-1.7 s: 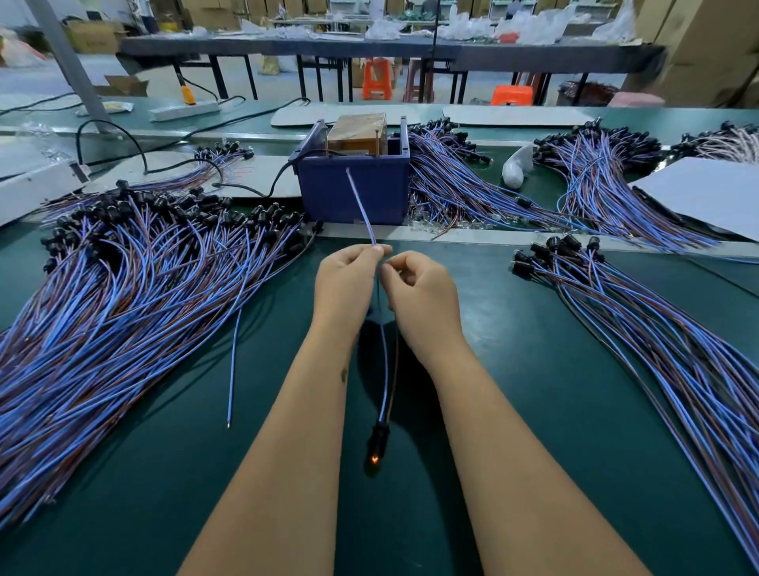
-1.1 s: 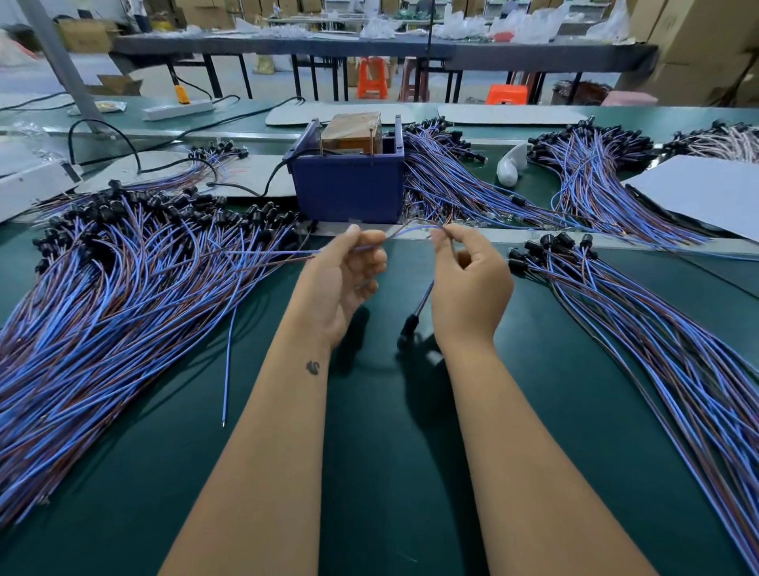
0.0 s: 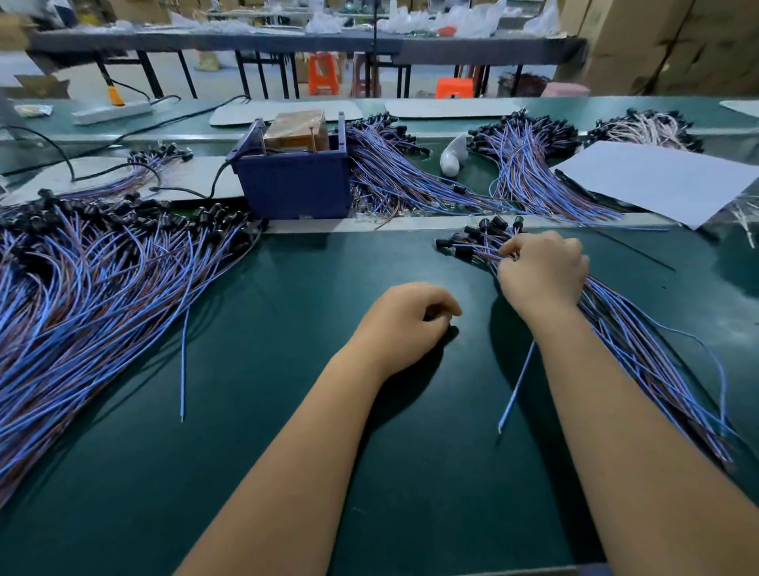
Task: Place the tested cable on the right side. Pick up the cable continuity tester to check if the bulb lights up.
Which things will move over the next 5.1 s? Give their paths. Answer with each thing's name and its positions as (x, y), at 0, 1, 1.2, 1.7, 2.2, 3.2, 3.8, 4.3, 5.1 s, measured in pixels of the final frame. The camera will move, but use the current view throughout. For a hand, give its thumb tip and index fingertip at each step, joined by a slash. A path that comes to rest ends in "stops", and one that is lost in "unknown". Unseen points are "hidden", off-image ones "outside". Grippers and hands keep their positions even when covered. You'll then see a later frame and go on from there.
blue and brown cable with bulb: hidden hidden hidden hidden (182, 332) (338, 240) (329, 279) (333, 284) (351, 274)
left hand: (437, 316)/(459, 313) (399, 291)/(411, 294) (394, 288)/(407, 294) (276, 267)/(273, 251) (242, 276)/(231, 262) (370, 250)/(368, 289) (313, 252)/(313, 243) (319, 248)/(330, 258) (297, 239)/(315, 239)
right hand: (513, 261)/(498, 250) (495, 280)/(497, 273) (513, 283)/(518, 269) (352, 274)/(344, 275) (351, 274)/(336, 280) (368, 246)/(351, 250) (319, 262)/(315, 279) (325, 256)/(321, 270) (353, 247)/(345, 247)

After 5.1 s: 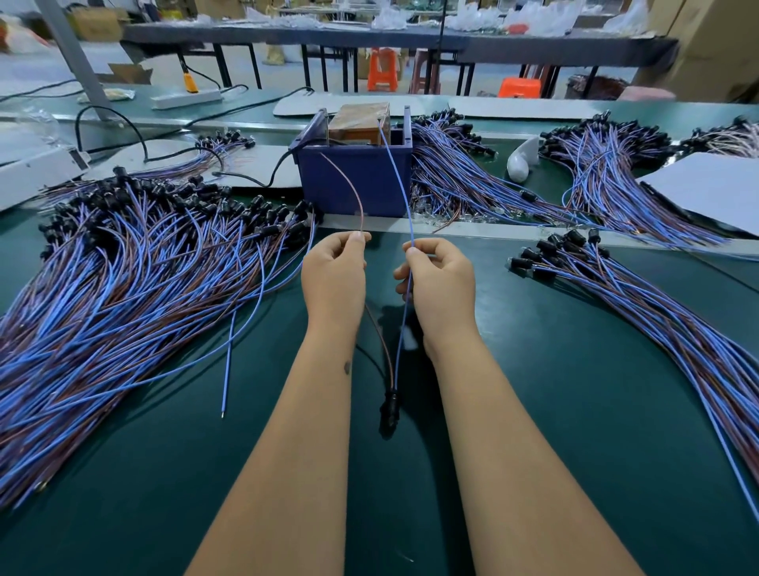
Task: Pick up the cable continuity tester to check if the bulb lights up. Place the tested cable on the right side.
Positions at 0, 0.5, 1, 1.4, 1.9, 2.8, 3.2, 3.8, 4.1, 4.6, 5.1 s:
blue and brown cable with bulb: (407, 279) (406, 275) (403, 274) (400, 276) (403, 275) (417, 271) (384, 279) (386, 224) (390, 228) (478, 290) (640, 356)
left hand: (354, 236)/(373, 238) (352, 238)/(370, 230) (330, 236)/(343, 227) (325, 240)/(340, 232) (321, 246)/(335, 238) (308, 249)/(318, 240) (378, 247)/(389, 242) (321, 213)/(337, 212) (356, 237)/(369, 239) (459, 285)/(459, 294) (473, 323)/(490, 319)
right hand: (412, 250)/(404, 250) (411, 251)/(402, 251) (407, 253)/(400, 254) (402, 259)/(393, 261) (405, 260)/(392, 262) (418, 258)/(405, 257) (389, 263)/(380, 268) (392, 248)/(397, 263) (454, 240)/(437, 227) (512, 228)/(507, 231) (610, 275)/(588, 262)

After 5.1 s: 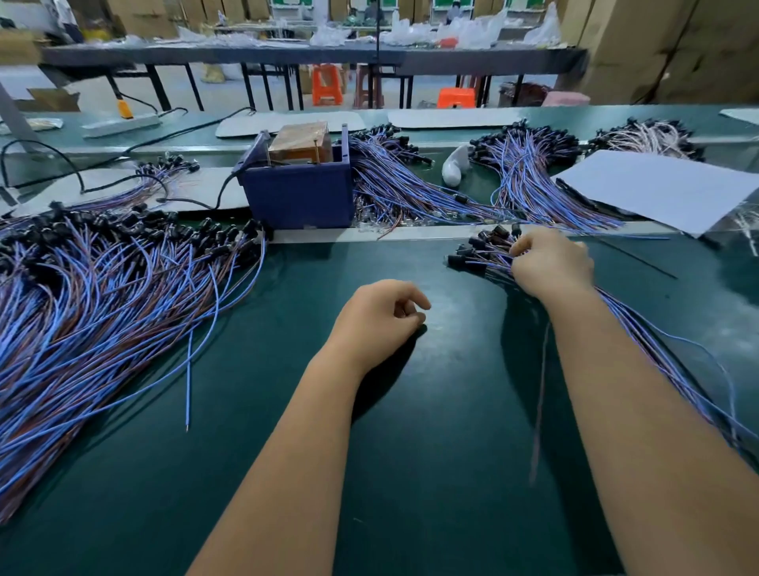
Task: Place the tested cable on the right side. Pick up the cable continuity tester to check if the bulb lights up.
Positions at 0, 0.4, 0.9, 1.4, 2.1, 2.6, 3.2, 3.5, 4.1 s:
blue and brown cable with bulb: hidden hidden (229, 312) (281, 253) (326, 274) (378, 275) (347, 292) (368, 284) (376, 273)
left hand: (416, 316)/(429, 311) (309, 281)/(315, 265) (291, 284)/(270, 257) (309, 231)/(326, 243) (309, 254)/(324, 249) (314, 257)/(334, 250) (333, 259)/(342, 263) (321, 258)/(327, 260) (293, 253)/(307, 249)
right hand: (527, 262)/(510, 253) (372, 273)/(362, 272) (373, 277)/(366, 284) (381, 263)/(361, 242) (332, 292)/(328, 269) (371, 260)/(380, 250) (333, 273)/(328, 285) (364, 265)/(353, 263) (373, 265)/(364, 253)

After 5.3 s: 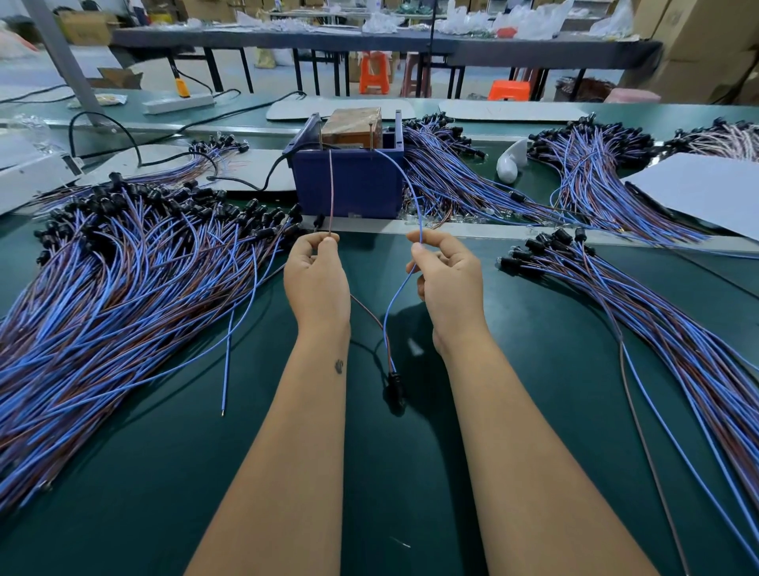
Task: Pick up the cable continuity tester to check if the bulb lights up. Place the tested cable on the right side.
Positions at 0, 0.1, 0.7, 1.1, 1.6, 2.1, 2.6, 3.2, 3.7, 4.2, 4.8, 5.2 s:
blue and brown cable with bulb: (416, 264) (416, 264) (414, 263) (413, 264) (389, 278) (372, 266) (375, 253) (516, 310) hidden hidden hidden hidden
blue and brown cable with bulb: hidden hidden hidden hidden hidden hidden hidden hidden hidden hidden (264, 302) (298, 253)
left hand: (326, 246)/(338, 238) (327, 247)/(339, 240) (322, 243)/(335, 238) (326, 244)/(338, 238) (366, 241)/(380, 239) (354, 225)/(360, 231) (344, 234)/(369, 252) (433, 319)/(481, 290) (417, 275)/(441, 264) (326, 272)/(325, 259) (323, 277)/(329, 266) (331, 231)/(349, 231)
right hand: (415, 246)/(405, 235) (415, 246)/(403, 234) (412, 246)/(401, 233) (410, 247)/(400, 233) (387, 258)/(376, 254) (367, 272)/(367, 280) (429, 220)/(416, 229) (519, 275)/(508, 254) (521, 251)/(524, 228) (404, 272)/(388, 274) (406, 266)/(392, 261) (474, 251)/(475, 238)

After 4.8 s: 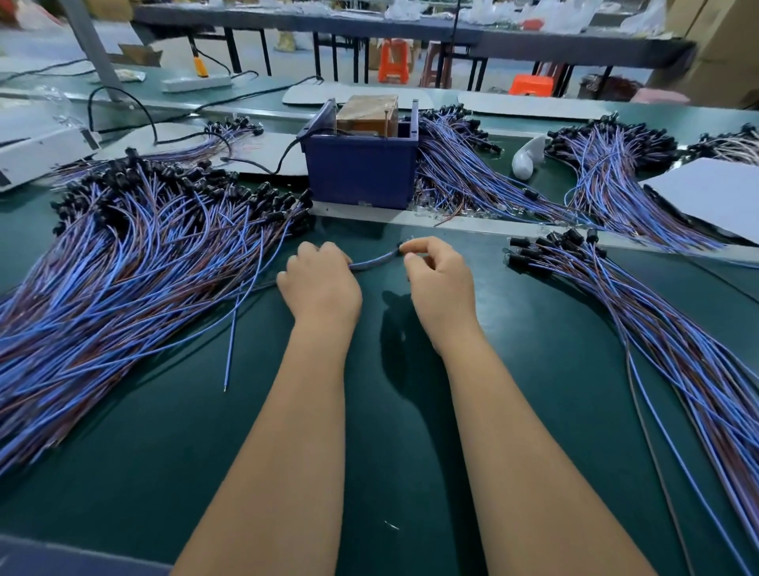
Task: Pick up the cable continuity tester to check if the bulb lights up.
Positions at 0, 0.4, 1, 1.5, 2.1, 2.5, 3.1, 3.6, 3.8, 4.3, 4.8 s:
blue and brown cable with bulb: (270, 285) (305, 238) (352, 256) (420, 263) (360, 269) (353, 268) (351, 258) (348, 262) (343, 259) stops
left hand: (330, 264)/(337, 253) (340, 218)/(358, 219) (344, 208)/(340, 250) (385, 233)/(403, 241) (355, 236)/(377, 234) (349, 228)/(372, 224) (346, 223)/(370, 218) (345, 224)/(368, 217) (341, 222)/(363, 215) stops
right hand: (413, 257)/(399, 251) (482, 246)/(484, 232) (416, 232)/(384, 249) (419, 239)/(411, 242) (402, 248)/(387, 250) (408, 241)/(392, 241) (404, 232)/(389, 236) (399, 238)/(384, 241) stops

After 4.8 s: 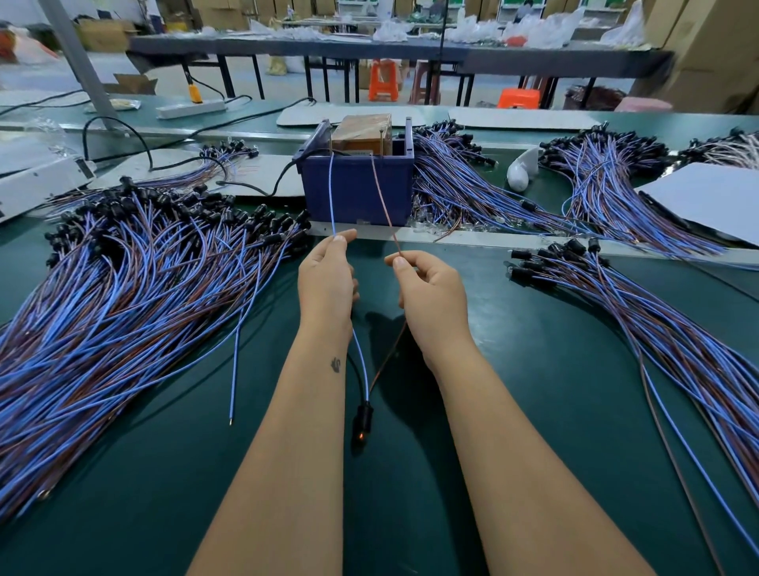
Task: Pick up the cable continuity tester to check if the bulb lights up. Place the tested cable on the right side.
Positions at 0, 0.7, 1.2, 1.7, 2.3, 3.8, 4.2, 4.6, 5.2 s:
blue and brown cable with bulb: (343, 280) (356, 282) (382, 262) (380, 238) (380, 269) hidden hidden hidden hidden
blue and brown cable with bulb: hidden hidden hidden hidden hidden hidden hidden (270, 339) (306, 325)
left hand: (338, 243)/(360, 238) (353, 241)/(376, 236) (353, 226)/(362, 220) (341, 231)/(358, 238) (380, 254)/(402, 264) (378, 272)/(386, 253) (332, 284)/(318, 273) (331, 277)/(332, 269) (406, 280)/(406, 278)
right hand: (400, 257)/(384, 259) (403, 256)/(388, 260) (369, 277)/(372, 287) (428, 240)/(433, 246) (456, 256)/(444, 235) (418, 286)/(413, 273) (411, 287)/(407, 284) (416, 285)/(407, 288) (428, 262)/(442, 245)

